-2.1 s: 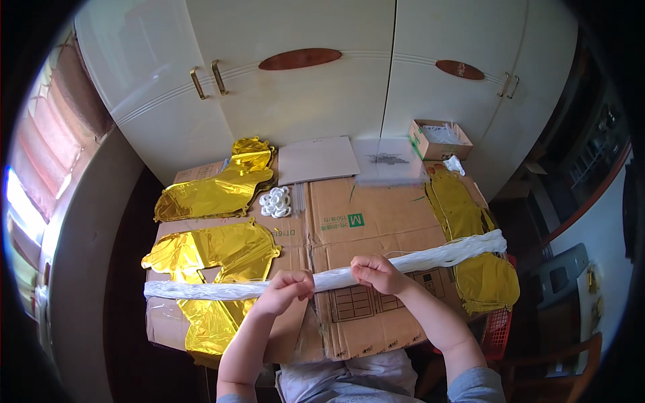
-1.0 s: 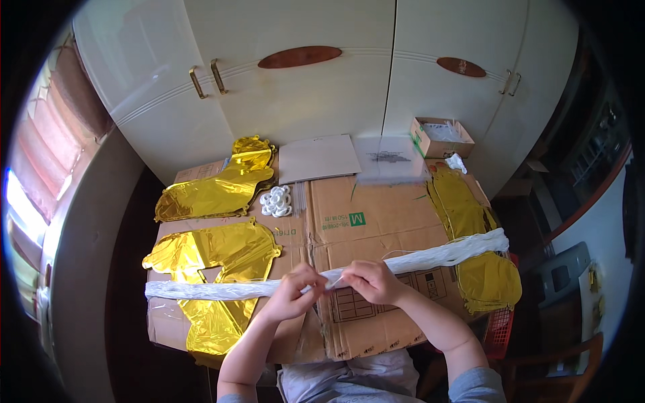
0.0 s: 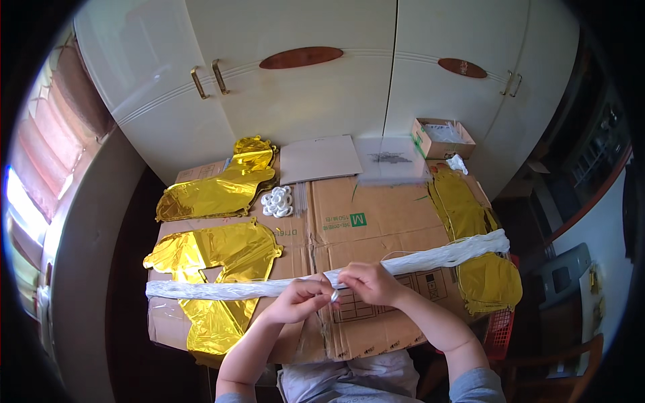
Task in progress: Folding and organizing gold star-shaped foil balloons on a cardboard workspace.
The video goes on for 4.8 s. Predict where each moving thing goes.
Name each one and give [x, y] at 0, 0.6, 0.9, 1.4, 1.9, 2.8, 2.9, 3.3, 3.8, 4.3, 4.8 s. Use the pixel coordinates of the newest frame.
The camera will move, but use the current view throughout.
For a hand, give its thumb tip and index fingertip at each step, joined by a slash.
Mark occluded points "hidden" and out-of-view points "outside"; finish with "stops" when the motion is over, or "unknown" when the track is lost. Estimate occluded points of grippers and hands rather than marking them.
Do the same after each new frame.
small white ribbon coil: [335, 295] [338, 283] [333, 276] [331, 267] [335, 286] [331, 278] [332, 280] [332, 274] [300, 257] [280, 240] [266, 227]
left hand: [325, 295]/[335, 293] [329, 290]/[336, 285] [326, 293]/[338, 276] [326, 280]/[333, 265] [336, 290]/[340, 288] [329, 284]/[336, 285] [328, 283]/[336, 283] [327, 278]/[335, 275] [301, 265]/[299, 260] [275, 240]/[277, 244] [255, 235]/[252, 231]
right hand: [341, 285]/[342, 285] [344, 277]/[344, 275] [337, 279]/[335, 275] [337, 276]/[338, 275] [337, 282]/[345, 279] [340, 282]/[333, 275] [338, 282]/[332, 275] [339, 278]/[329, 268] [306, 262]/[303, 257] [282, 244]/[280, 243] [268, 224]/[273, 223]

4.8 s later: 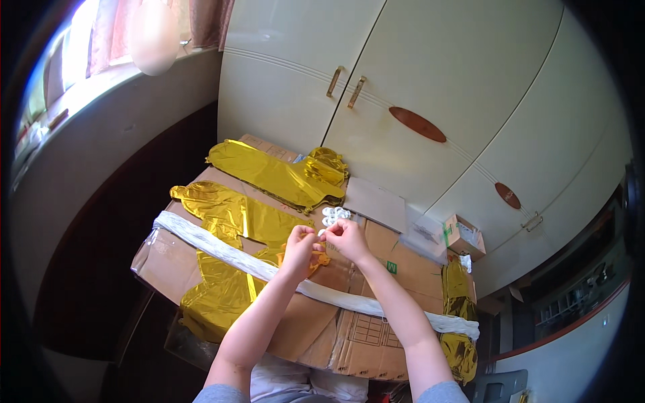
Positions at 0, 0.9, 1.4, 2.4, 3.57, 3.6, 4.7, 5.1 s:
long bundle of white ribbons: [321, 292] [321, 292] [321, 292] [360, 308] [279, 387] [279, 387] hidden hidden
left hand: [316, 235]/[312, 230] [307, 229]/[304, 227] [319, 240]/[323, 234] [185, 214]/[197, 190] [178, 348]/[181, 344] [185, 347]/[187, 345] [224, 345]/[215, 338] [233, 351]/[226, 343]
right hand: [326, 232]/[329, 234] [330, 230]/[327, 227] [396, 313]/[395, 288] [484, 351]/[487, 344] outside outside [455, 294]/[454, 287] [466, 262]/[466, 264]

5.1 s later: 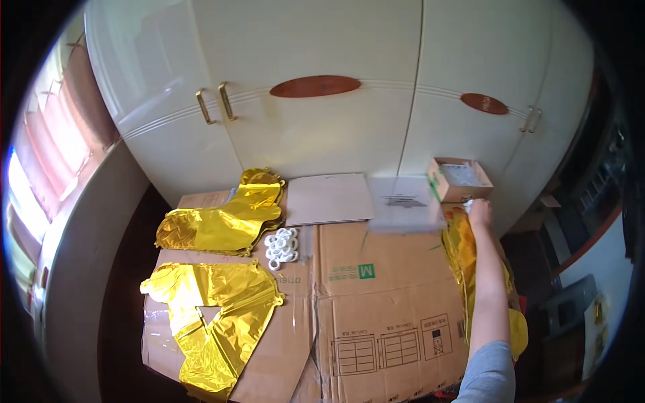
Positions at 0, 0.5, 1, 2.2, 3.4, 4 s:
gold foil number 4 balloon: [228, 308] [228, 308] [228, 308] [203, 307] [56, 294] [107, 359]
left hand: [273, 392]/[266, 386] [279, 401]/[279, 400] [258, 389]/[261, 375] [252, 311]/[237, 299] unknown
right hand: [473, 203]/[474, 206] [474, 196]/[482, 203] [261, 314]/[257, 286] [247, 287]/[247, 285] [247, 314]/[250, 279] [232, 382]/[216, 372]

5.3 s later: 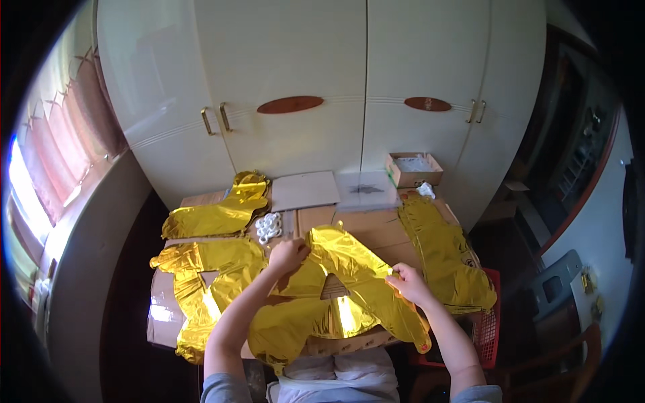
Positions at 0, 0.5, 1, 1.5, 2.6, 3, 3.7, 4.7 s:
gold foil number 4 balloon: [341, 274] [353, 275] [348, 271] [352, 266] stops
left hand: [306, 249]/[301, 243] [330, 298]/[331, 269] [331, 299]/[332, 274] unknown
right hand: [385, 278]/[388, 277] [387, 263]/[392, 254] [373, 208]/[371, 203] [373, 212]/[372, 202] [342, 217]/[336, 212] [349, 215]/[346, 208] [397, 233]/[397, 217] [431, 265]/[431, 252]

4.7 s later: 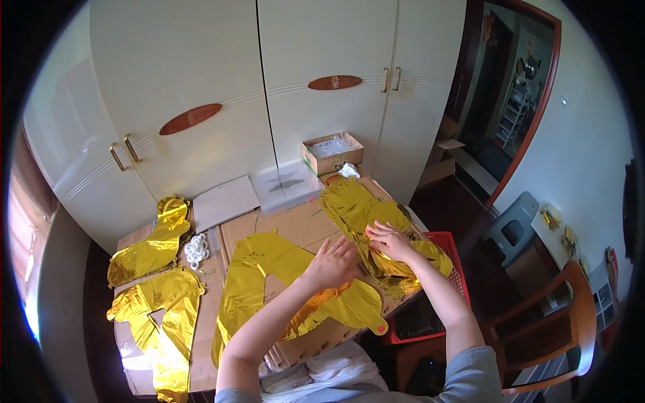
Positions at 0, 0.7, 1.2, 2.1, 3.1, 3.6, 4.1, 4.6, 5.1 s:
gold foil number 4 balloon: [284, 270] [284, 270] [284, 270] [284, 270] [284, 270] [284, 270] [284, 270] [237, 353] [236, 344]
gold foil number 1 balloon: [380, 227] [383, 228] [430, 163] [425, 238] [395, 273] [309, 287] [293, 296] [293, 294] [289, 286]
left hand: [355, 273]/[352, 247] [371, 266]/[362, 252] [371, 266]/[363, 252] [369, 237]/[366, 222] [352, 219]/[344, 209] [281, 259]/[283, 247] [247, 264]/[233, 241] [284, 303]/[276, 273] [273, 289]/[265, 261]
right hand: [370, 246]/[367, 233] [402, 201]/[395, 205] [451, 121]/[444, 120] [446, 204]/[432, 197] [411, 263]/[408, 258] [287, 324]/[284, 315] [306, 323]/[296, 298] [325, 303]/[319, 274] [314, 282]/[309, 257]

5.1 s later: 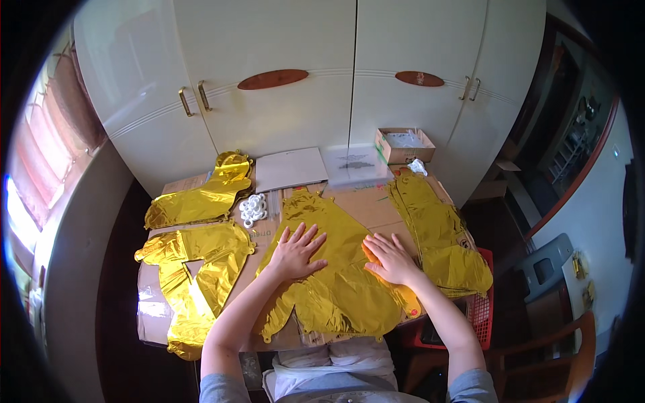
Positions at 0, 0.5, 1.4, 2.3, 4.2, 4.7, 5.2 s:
gold foil number 1 balloon: [206, 200] [206, 200] [206, 200] [206, 200] [188, 200] stops
right hand: [367, 266]/[368, 240] [379, 283]/[380, 260] [380, 275]/[379, 255] [354, 263]/[349, 244] [220, 204]/[211, 196] [223, 204]/[223, 204] [218, 198]/[219, 194]

